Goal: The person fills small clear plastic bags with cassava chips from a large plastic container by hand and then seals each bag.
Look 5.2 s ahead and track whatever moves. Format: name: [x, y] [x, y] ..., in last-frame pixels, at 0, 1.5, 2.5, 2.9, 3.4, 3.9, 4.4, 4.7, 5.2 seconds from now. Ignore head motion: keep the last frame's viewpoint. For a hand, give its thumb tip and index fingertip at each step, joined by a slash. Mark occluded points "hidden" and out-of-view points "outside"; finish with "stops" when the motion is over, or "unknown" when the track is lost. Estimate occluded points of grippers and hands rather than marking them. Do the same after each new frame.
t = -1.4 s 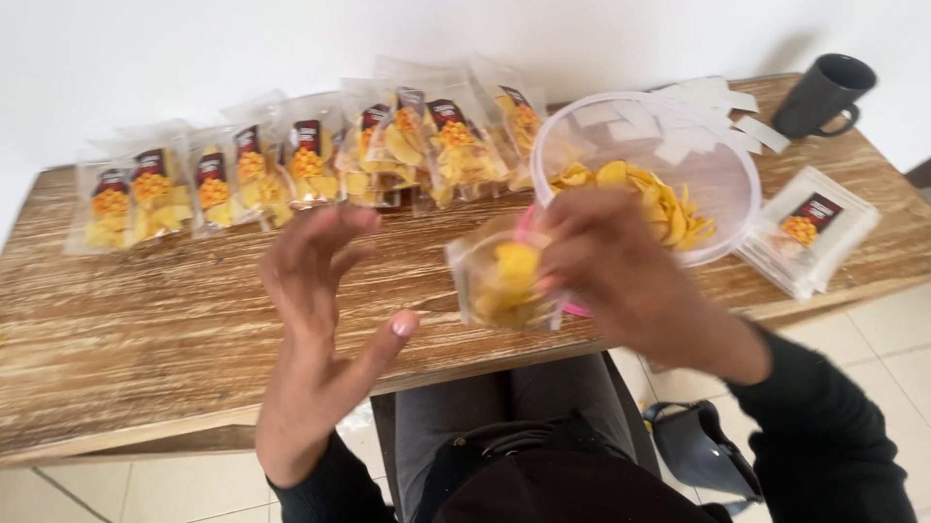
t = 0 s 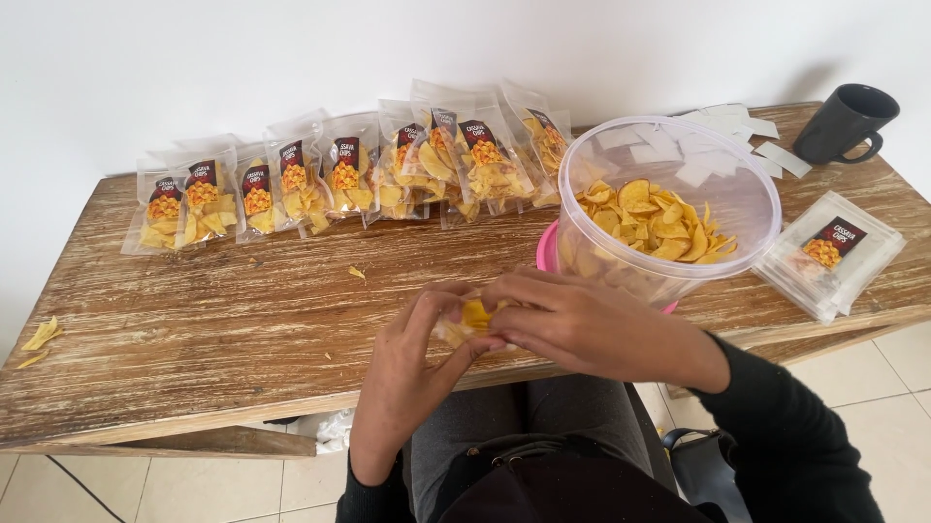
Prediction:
clear labelled bag of cassava chips: [471, 320] [423, 416] [345, 140] [371, 164] stops
clear labelled zip bag: [832, 250] [832, 250] [832, 250] [832, 250] [832, 250] [832, 250] [832, 250] outside [847, 273]
left hand: [495, 345]/[467, 306] [349, 369]/[342, 386] [346, 151]/[325, 123] [416, 162]/[442, 124] [840, 295]/[874, 262] [772, 273]/[789, 232] [767, 265]/[782, 223] [772, 256]/[784, 217] [798, 249]/[806, 226]
right hand: [505, 341]/[493, 333] [481, 456]/[390, 316] [371, 173]/[373, 149] [436, 226]/[413, 153] [870, 252]/[863, 239] [819, 287]/[816, 274] [811, 280]/[809, 282] [819, 275]/[825, 268] [786, 328]/[768, 302]

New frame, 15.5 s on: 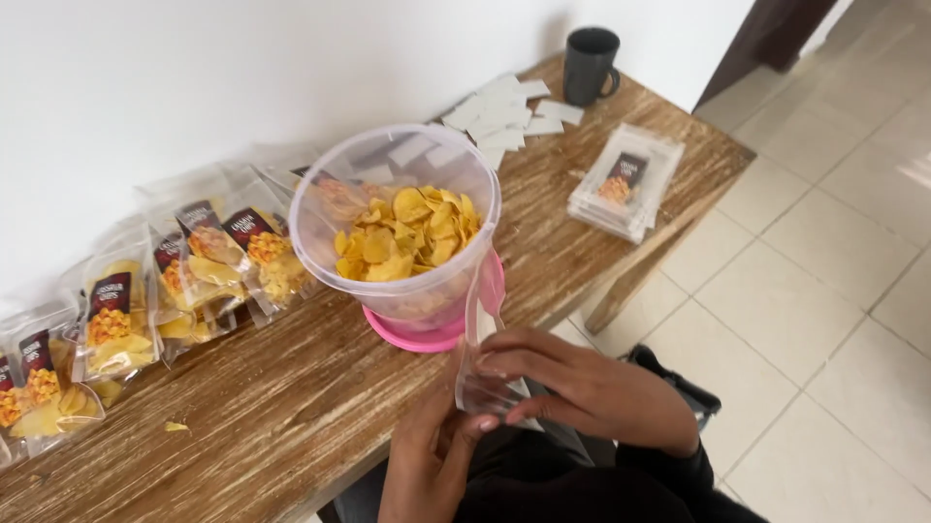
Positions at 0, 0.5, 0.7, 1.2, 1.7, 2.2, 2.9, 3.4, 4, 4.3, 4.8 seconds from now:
clear labelled zip bag: [484, 341] [446, 341] [405, 367] [384, 427] [376, 451] [351, 457] [373, 439] [398, 433] [311, 184] [315, 198] [306, 209]
left hand: [495, 417]/[465, 344] [463, 423]/[417, 359] [441, 436]/[403, 411] [457, 461]/[427, 433] [461, 456]/[408, 409] [446, 452]/[411, 404] [413, 433]/[392, 384] [455, 482]/[423, 370] [382, 225]/[310, 131] [367, 248]/[314, 151] [362, 251]/[302, 157]
right hand: [511, 417]/[477, 368] [461, 422]/[416, 381] [438, 433]/[414, 405] [444, 439]/[427, 402] [433, 437]/[412, 391] [453, 483]/[417, 474] [462, 496]/[404, 468] [446, 475]/[386, 477] [446, 262]/[426, 230] [450, 270]/[436, 221] [451, 260]/[437, 220]

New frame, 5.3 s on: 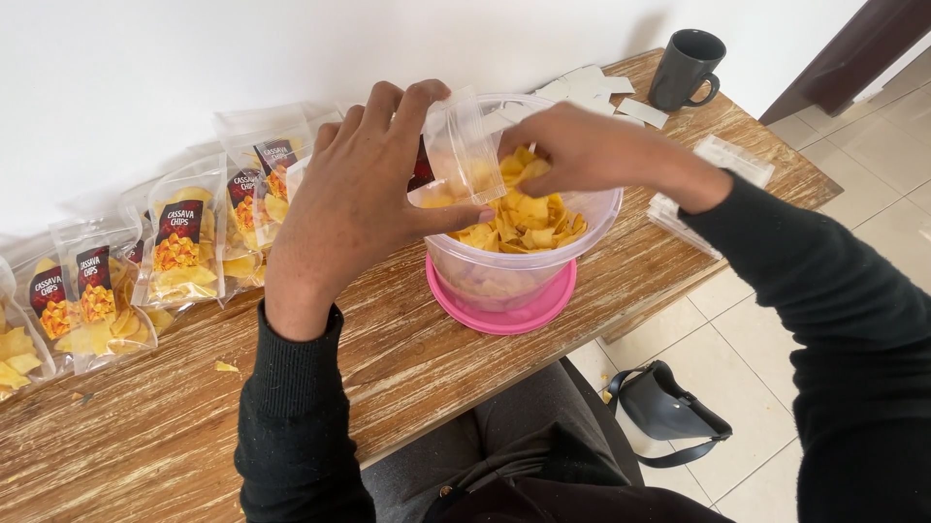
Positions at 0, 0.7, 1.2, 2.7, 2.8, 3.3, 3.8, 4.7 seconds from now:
clear labelled zip bag: [436, 160] [442, 164] [404, 171] [410, 158] [405, 154] [419, 160] [406, 167] [413, 175]
handful of yellow cassava chips: [524, 167] [532, 133] [528, 117] [462, 114] [406, 125] hidden hidden hidden
handful of yellow cassava chips: hidden hidden hidden hidden hidden hidden [515, 210] [508, 108]
left hand: [481, 211]/[447, 100] [491, 209]/[463, 106] [500, 195]/[457, 101] [511, 165]/[429, 83] [482, 156]/[390, 95] [489, 181]/[421, 108] [476, 193]/[427, 116] [518, 195]/[476, 94]
right hand: [518, 189]/[502, 166] [550, 131]/[506, 116] [560, 103]/[521, 75] [523, 83]/[502, 75] [521, 63]/[518, 83] [515, 253]/[471, 225] [510, 242]/[500, 227] [521, 125]/[512, 82]

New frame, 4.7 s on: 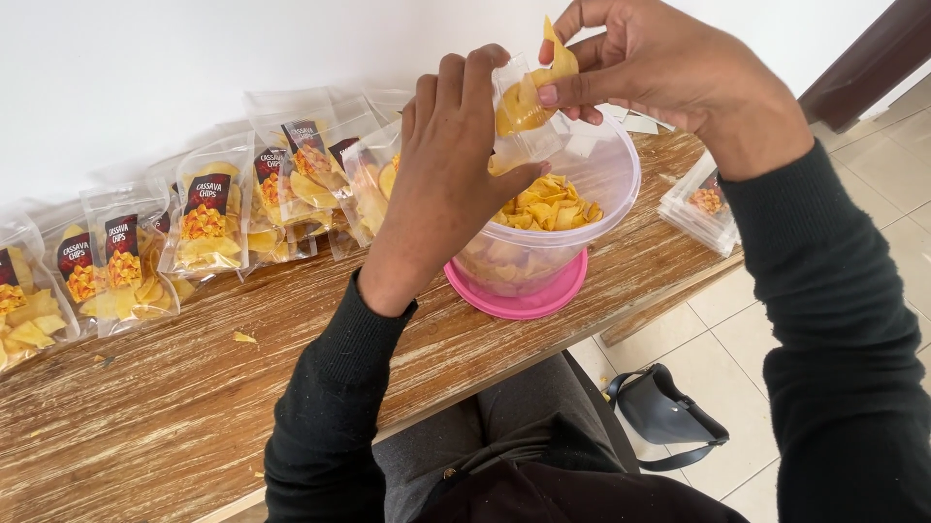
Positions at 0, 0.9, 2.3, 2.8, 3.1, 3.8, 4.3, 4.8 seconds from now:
clear labelled zip bag: [444, 145] [443, 130] [430, 151] [433, 150] [449, 130] [427, 157] [437, 162] [450, 151]
handful of yellow cassava chips: [537, 87] [456, 124] hidden hidden hidden hidden hidden hidden
handful of yellow cassava chips: hidden hidden [589, 91] [515, 91] [474, 119] hidden hidden hidden
handful of yellow cassava chips: hidden hidden hidden hidden hidden [496, 187] [528, 93] [501, 96]
left hand: [541, 171]/[510, 69] [515, 133]/[444, 42] [510, 171]/[475, 76] [524, 159]/[483, 61] [513, 152]/[457, 68] [496, 158]/[420, 94] [510, 188]/[460, 101] [528, 160]/[466, 72]
right hand: [548, 103]/[542, 63] [526, 239]/[478, 201] [585, 88]/[579, 80] [504, 112]/[519, 97] [557, 32]/[549, 70] [484, 209]/[480, 209] [508, 82]/[507, 64] [533, 116]/[483, 55]

